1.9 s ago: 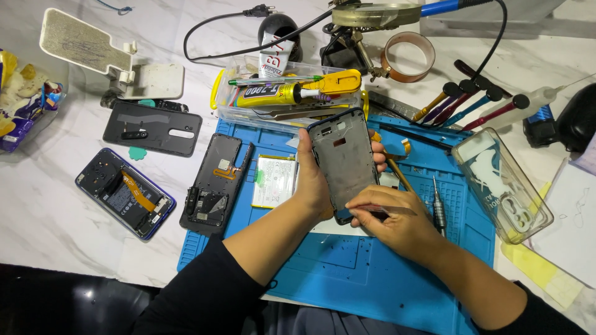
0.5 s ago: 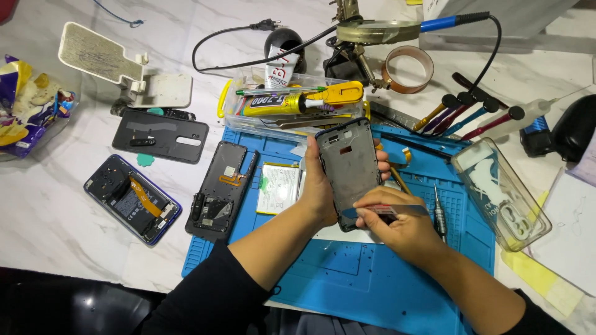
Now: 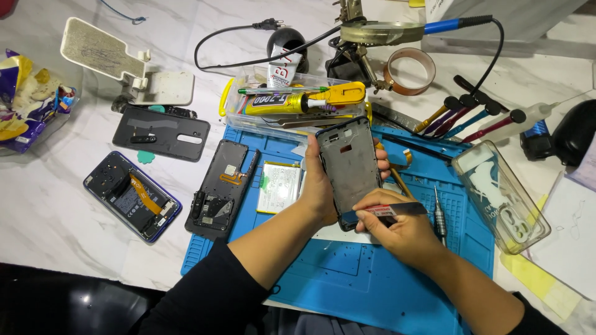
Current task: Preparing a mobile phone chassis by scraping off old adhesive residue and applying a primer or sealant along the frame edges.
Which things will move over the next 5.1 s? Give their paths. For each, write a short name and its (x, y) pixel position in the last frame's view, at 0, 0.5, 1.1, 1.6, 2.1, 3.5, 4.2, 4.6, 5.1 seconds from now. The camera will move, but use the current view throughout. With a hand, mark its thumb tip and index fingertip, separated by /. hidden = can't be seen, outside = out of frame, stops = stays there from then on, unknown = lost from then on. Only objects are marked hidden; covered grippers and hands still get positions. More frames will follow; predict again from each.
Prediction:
flat metal pry tool with red label: (384, 211) (381, 216) (381, 214) (381, 215) (376, 223) (370, 214) (371, 209) (367, 216) (368, 216)
left hand: (309, 135)/(378, 141) (310, 135)/(380, 141) (308, 136)/(378, 140) (311, 135)/(380, 140) (312, 136)/(382, 143) (318, 137)/(385, 145) (317, 139)/(387, 149) stops
right hand: (354, 214)/(351, 215) (354, 216)/(352, 219) (355, 217)/(352, 222) (354, 216)/(350, 217) (355, 220)/(350, 226) (350, 222)/(361, 213) (353, 219)/(365, 217) (350, 224)/(357, 218) (353, 224)/(358, 218)

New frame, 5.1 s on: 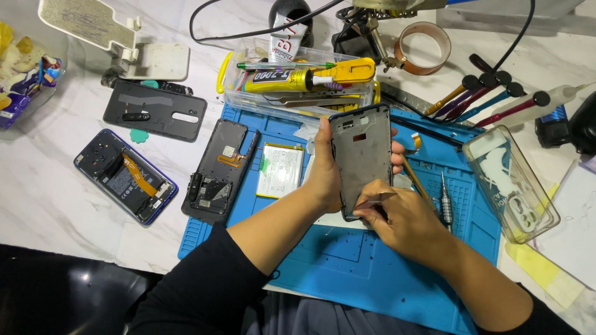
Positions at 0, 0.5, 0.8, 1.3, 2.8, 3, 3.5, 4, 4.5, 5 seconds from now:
gray phone chassis frame: (361, 162) (362, 162) (362, 160) (363, 162) (351, 154) stops
flat metal pry tool with red label: (373, 202) (373, 201) (374, 200) (370, 211) (407, 186) (401, 183) (388, 189) (397, 183) (367, 208) (373, 205)
left hand: (324, 119)/(398, 132) (324, 118)/(396, 130) (326, 117)/(397, 128) (326, 117)/(397, 131) (308, 115)/(382, 116) (310, 119)/(383, 115) (308, 116)/(384, 118) (305, 115)/(387, 124) (306, 120)/(382, 119) (304, 119)/(381, 116)
right hand: (357, 210)/(363, 203) (357, 209)/(363, 205) (358, 207)/(367, 203) (351, 211)/(360, 211) (387, 187)/(388, 189) (382, 189)/(382, 191) (370, 193)/(371, 197) (380, 187)/(380, 193) (350, 204)/(351, 216) (359, 202)/(358, 213)

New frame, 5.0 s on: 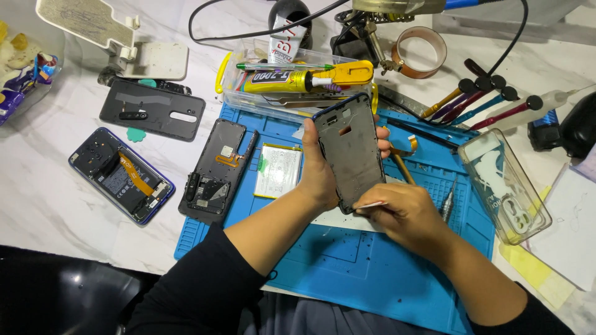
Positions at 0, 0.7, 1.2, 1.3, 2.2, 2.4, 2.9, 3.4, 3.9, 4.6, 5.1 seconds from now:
gray phone chassis frame: (349, 154) (338, 143) (343, 148) (345, 148) (377, 178) (374, 181) (374, 180) (383, 177) (377, 173) (374, 171) (370, 165)
flat metal pry tool with red label: (372, 206) (453, 171) (452, 187) (444, 201) (418, 223) (430, 247) (432, 225) (403, 205) (399, 200) (392, 205) (378, 209)
silver precision screwdriver: (447, 207) (482, 185) stops
left hand: (304, 119)/(379, 117) (282, 120)/(367, 105) (287, 114)/(375, 110) (287, 113)/(376, 112) (335, 125)/(417, 150) (331, 125)/(419, 156) (330, 127)/(417, 158) (340, 141)/(419, 155) (337, 135)/(416, 150) (330, 134)/(412, 148) (331, 128)/(406, 142)
right hand: (357, 202)/(356, 213) (419, 171)/(420, 169) (408, 190)/(422, 176) (400, 206)/(416, 192) (386, 212)/(394, 207) (394, 228)/(406, 223) (402, 225)/(416, 209) (381, 208)/(387, 199) (378, 203)/(379, 198) (374, 212)/(372, 210) (364, 217)/(369, 226)

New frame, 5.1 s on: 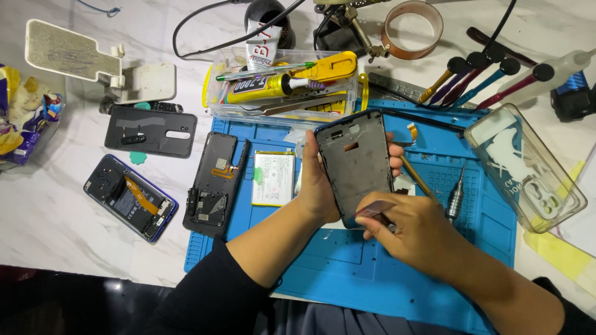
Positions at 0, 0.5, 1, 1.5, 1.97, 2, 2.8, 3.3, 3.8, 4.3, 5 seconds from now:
gray phone chassis frame: (355, 167) (359, 178) (362, 179) (363, 175) (357, 167) (355, 166) (348, 162) (350, 163) (353, 166) (349, 164) (347, 161)
flat metal pry tool with red label: (372, 210) (398, 216) (385, 216) (372, 219) (378, 205) (379, 204) (381, 198) (381, 196) (383, 193) (386, 195) (376, 205)
left hand: (309, 133)/(392, 138) (309, 130)/(403, 152) (312, 130)/(407, 155) (316, 128)/(405, 148) (310, 128)/(394, 135) (308, 130)/(392, 134) (294, 133)/(380, 128) (294, 134)/(382, 129) (302, 137)/(389, 136) (293, 136)/(381, 131) (295, 132)/(377, 125)
right hand: (358, 221)/(365, 229) (374, 219)/(378, 210) (369, 223)/(369, 209) (359, 228)/(358, 214) (360, 216)/(363, 212) (359, 215)/(363, 210) (361, 208)/(363, 199) (360, 207)/(362, 198) (361, 200)/(362, 201) (364, 201)/(354, 214) (361, 220)/(366, 216)

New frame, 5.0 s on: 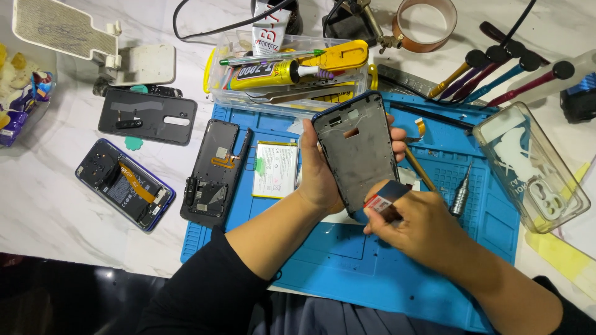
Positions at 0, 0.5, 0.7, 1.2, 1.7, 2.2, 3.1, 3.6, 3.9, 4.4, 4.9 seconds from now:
flat metal pry tool with red label: (382, 201) (383, 199) (384, 197) (382, 201) (454, 163) (443, 177) (444, 185) (438, 186) (430, 159) (407, 185) (398, 194)
left hand: (304, 122)/(389, 119) (305, 121)/(390, 120) (306, 121)/(389, 121) (300, 116)/(384, 114) (312, 114)/(388, 117) (307, 115)/(381, 108) (301, 119)/(369, 106) (301, 118)/(369, 105) (300, 118)/(370, 103) (303, 136)/(390, 114) (301, 137)/(387, 113)
right hand: (366, 216)/(371, 212) (364, 213)/(371, 214) (365, 207)/(366, 209) (367, 209)/(371, 216) (420, 166)/(424, 167) (414, 165)/(413, 167) (408, 171)/(420, 178) (405, 184)/(413, 185) (404, 170)/(413, 162) (387, 190)/(396, 188) (379, 195)/(388, 198)

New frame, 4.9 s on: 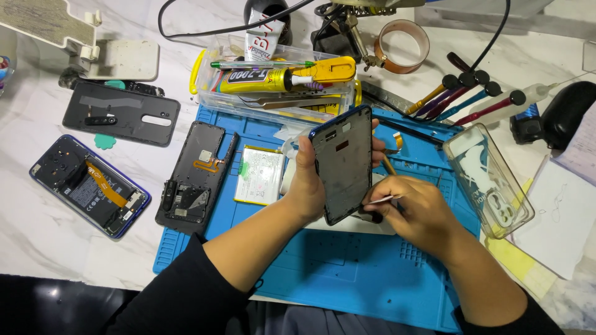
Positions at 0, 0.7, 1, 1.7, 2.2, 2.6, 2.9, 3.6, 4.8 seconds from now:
gray phone chassis frame: (343, 166) (343, 165) (344, 165) (340, 162) (356, 177) (369, 195) (372, 202) (374, 205) (391, 172)
flat metal pry tool with red label: (382, 200) (352, 243) (351, 242) (379, 213) (405, 208) (438, 201) (464, 209) (452, 208) (430, 189)
left hand: (295, 142)/(374, 125) (299, 141)/(373, 125) (298, 138)/(371, 124) (294, 131)/(358, 115) (316, 136)/(377, 132) (338, 137)/(396, 158) (340, 137)/(405, 158) (338, 138)/(401, 155) (380, 198)/(365, 99)
right hand: (364, 201)/(373, 204) (341, 238)/(346, 236) (338, 240)/(344, 239) (367, 193)/(365, 190) (394, 180)/(387, 183) (414, 175)/(420, 172) (452, 187)/(447, 175) (439, 182)/(429, 177) (403, 172)/(386, 184)

